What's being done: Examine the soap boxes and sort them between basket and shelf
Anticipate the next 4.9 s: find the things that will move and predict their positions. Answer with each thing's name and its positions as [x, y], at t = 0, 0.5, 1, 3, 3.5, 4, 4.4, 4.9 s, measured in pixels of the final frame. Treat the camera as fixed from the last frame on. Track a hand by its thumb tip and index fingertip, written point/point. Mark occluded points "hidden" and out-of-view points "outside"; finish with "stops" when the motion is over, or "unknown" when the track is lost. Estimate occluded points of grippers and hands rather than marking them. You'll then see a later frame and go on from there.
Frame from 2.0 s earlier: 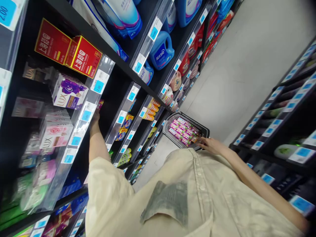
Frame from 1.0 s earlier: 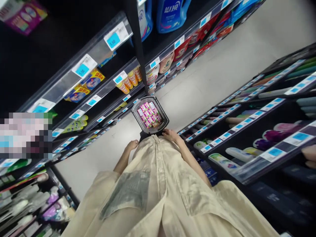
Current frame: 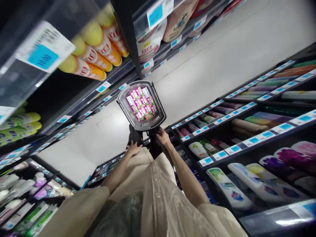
magenta soap box: hidden hidden [143, 119] [154, 142] [168, 143] [176, 145] [198, 152] [184, 193]
left hand: [142, 145]/[137, 143] [138, 139]/[131, 131] [136, 137]/[130, 131] [136, 150]/[135, 146] [148, 158]/[145, 158] [148, 161]/[147, 159] [153, 167]/[153, 154] [171, 187]/[181, 180]
right hand: [157, 134]/[158, 130] [146, 126]/[148, 122] [139, 121]/[143, 118] [153, 141]/[155, 148] [167, 146]/[171, 153] [176, 146]/[175, 151] [198, 153]/[194, 159] [197, 204]/[190, 202]

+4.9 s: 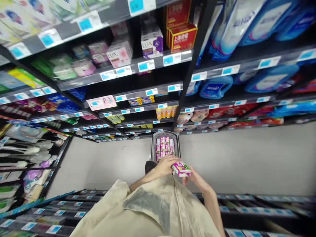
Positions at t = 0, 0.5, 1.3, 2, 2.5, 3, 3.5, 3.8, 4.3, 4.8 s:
magenta soap box: [181, 169] [177, 168] [183, 167] [180, 166] [182, 164] [181, 163] [181, 163] [182, 163] [183, 164] [176, 161]
left hand: [174, 168]/[181, 163] [181, 175]/[179, 163] [186, 182]/[182, 163] [173, 161]/[179, 168] [170, 157]/[180, 167] [168, 156]/[178, 168] [169, 156]/[178, 167] [170, 157]/[178, 166] [178, 164]/[178, 160] [177, 163]/[174, 158]
right hand: [187, 164]/[183, 179] [187, 162]/[184, 157] [191, 160]/[192, 168] [184, 161]/[183, 161] [195, 155]/[185, 157] [196, 155]/[184, 156] [194, 155]/[185, 156] [195, 155]/[186, 156] [195, 155]/[187, 157] [186, 157]/[183, 152]

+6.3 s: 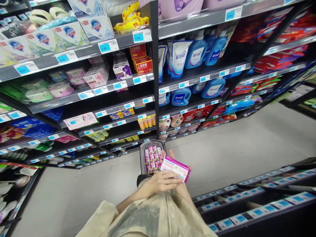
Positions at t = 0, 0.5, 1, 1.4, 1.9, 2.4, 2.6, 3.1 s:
magenta soap box: [175, 169] [173, 168] [165, 165] [156, 161] [155, 166] [153, 174] [150, 175] [130, 143]
left hand: [174, 187]/[177, 187] [171, 183]/[179, 186] [165, 171]/[167, 160] [158, 163]/[154, 154] [149, 161]/[149, 159] unknown

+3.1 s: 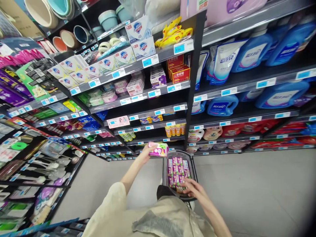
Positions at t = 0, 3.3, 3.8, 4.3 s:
magenta soap box: [158, 149] hidden hidden [154, 97]
left hand: [159, 145]/[155, 144] [152, 100]/[155, 95] unknown

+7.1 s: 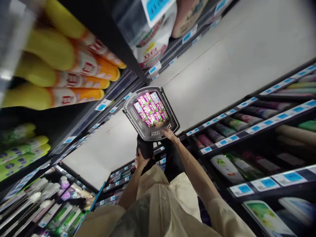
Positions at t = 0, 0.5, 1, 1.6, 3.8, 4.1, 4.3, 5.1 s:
magenta soap box: hidden [161, 121] [157, 122] [152, 124] outside outside outside outside
left hand: [149, 158]/[139, 148] [144, 148]/[136, 141] [142, 144]/[136, 140] [144, 145]/[139, 142] outside/[129, 229] outside outside outside

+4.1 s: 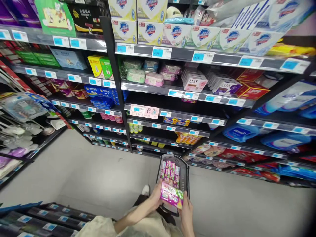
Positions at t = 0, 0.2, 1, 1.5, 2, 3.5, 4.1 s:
magenta soap box: [172, 196] [169, 197] [179, 190] [190, 193] [186, 192] [193, 196] [196, 207]
left hand: [162, 178]/[168, 185] [158, 178]/[165, 182] [170, 171]/[174, 177] [179, 176]/[181, 178] [175, 177]/[178, 179] [187, 187]/[178, 178] [192, 195]/[183, 185]
right hand: [183, 191]/[177, 194] [179, 188]/[175, 190] [192, 186]/[186, 189] [207, 192]/[199, 188] [201, 190]/[193, 184] [219, 200]/[208, 201] [213, 208]/[211, 215]

